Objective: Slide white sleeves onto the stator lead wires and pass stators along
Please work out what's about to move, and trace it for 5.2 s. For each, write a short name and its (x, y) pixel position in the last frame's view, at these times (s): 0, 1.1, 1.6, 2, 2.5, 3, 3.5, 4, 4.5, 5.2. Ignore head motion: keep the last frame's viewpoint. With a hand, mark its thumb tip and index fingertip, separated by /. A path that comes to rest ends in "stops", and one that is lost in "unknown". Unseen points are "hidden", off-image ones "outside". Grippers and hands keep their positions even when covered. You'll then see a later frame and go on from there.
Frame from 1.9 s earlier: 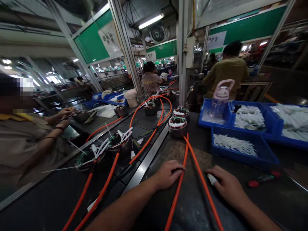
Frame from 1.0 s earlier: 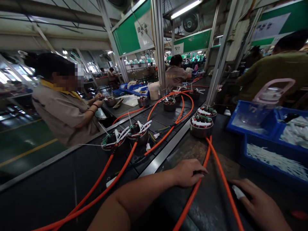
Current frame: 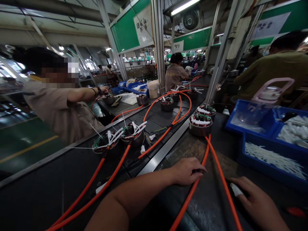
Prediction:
left hand: (202, 176)/(207, 173) (203, 175)/(208, 172) (203, 174)/(208, 172) (203, 174)/(208, 172) (203, 173)/(208, 171) (203, 173)/(208, 170) (202, 173)/(208, 171) (203, 172)/(208, 170) (203, 171)/(208, 168) (162, 129)/(158, 119)

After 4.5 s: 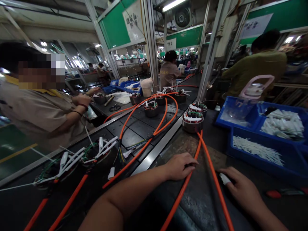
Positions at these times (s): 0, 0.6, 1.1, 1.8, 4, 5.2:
stator with orange cable: (180, 97) (180, 97) (186, 96) (191, 96) (174, 120) (150, 156)
left hand: (194, 169)/(199, 165) (154, 130)/(150, 120) (124, 130)/(119, 128) outside/(235, 206) (134, 156)/(141, 150) (155, 151)/(152, 149)
right hand: (227, 182)/(217, 173) (229, 181)/(217, 172) (232, 182)/(219, 173) (246, 182)/(223, 167) unknown

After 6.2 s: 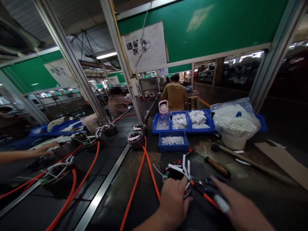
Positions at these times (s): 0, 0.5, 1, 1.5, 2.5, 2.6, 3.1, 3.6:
stator with orange cable: (177, 180) (178, 176) (181, 184) (181, 185) (185, 189) (184, 189) (181, 188) (182, 187)
thin white zip tie: hidden hidden hidden hidden (211, 225) (211, 225) (183, 195) (196, 202)
left hand: (190, 199)/(188, 177) (189, 193)/(191, 179) (190, 196)/(191, 186) (191, 199)/(192, 186) (175, 206)/(174, 185) (175, 205)/(176, 187) (189, 199)/(189, 192) (191, 197)/(195, 196)
right hand: (218, 197)/(212, 182) (203, 188)/(199, 187) (231, 140)/(228, 136) (254, 122)/(251, 119) outside outside (204, 219)/(198, 217) (197, 212)/(199, 205)

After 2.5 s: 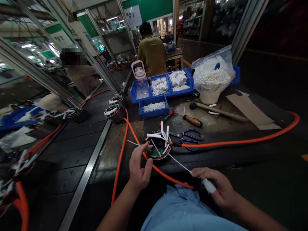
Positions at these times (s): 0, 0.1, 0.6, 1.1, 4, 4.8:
stator with orange cable: (158, 146) (158, 146) (157, 146) (157, 145) (152, 144) (148, 143)
thin white zip tie: (180, 163) (180, 163) (158, 150) (169, 152) (163, 139) (161, 128)
left hand: (150, 159)/(147, 145) (150, 159)/(149, 146) (163, 152)/(164, 147) (163, 150)/(168, 148) (160, 164)/(157, 146) (135, 158)/(143, 137)
right hand: (206, 185)/(201, 180) (207, 185)/(202, 180) (175, 161)/(170, 161) (170, 158)/(171, 153) unknown

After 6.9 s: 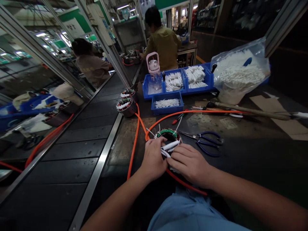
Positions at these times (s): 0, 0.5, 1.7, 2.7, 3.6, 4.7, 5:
white insulating sleeve: hidden hidden hidden (190, 150) (185, 148) (174, 150) (172, 148)
left hand: (164, 157)/(167, 142) (169, 158)/(171, 142) (172, 153)/(165, 147) (178, 157)/(168, 148) (176, 157)/(168, 148) (170, 157)/(170, 143) (171, 151)/(170, 145)
right hand: (173, 166)/(168, 163) (178, 144)/(173, 145) (188, 91)/(190, 89) (200, 149)/(195, 147) (194, 149)/(191, 147) (178, 156)/(175, 156) (183, 162)/(176, 157)

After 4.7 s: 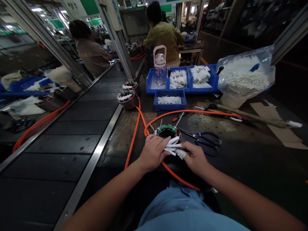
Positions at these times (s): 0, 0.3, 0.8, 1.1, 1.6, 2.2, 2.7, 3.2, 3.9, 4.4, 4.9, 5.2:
left hand: (171, 152)/(171, 138) (172, 146)/(171, 141) (175, 154)/(170, 146) (174, 154)/(170, 147) (174, 148)/(171, 147) (174, 153)/(176, 143) (174, 152)/(174, 144) (174, 152)/(174, 142) (173, 152)/(172, 138) (173, 152)/(173, 136) (175, 154)/(177, 137) (173, 154)/(175, 138)
right hand: (178, 151)/(175, 151) (183, 158)/(176, 152) (181, 143)/(176, 144) (180, 142)/(174, 142) (186, 142)/(176, 139) (189, 144)/(182, 144) (185, 133)/(181, 135) (185, 137)/(180, 139) (186, 137)/(183, 138) (184, 138)/(180, 139) (182, 137)/(178, 140) (190, 137)/(184, 133)

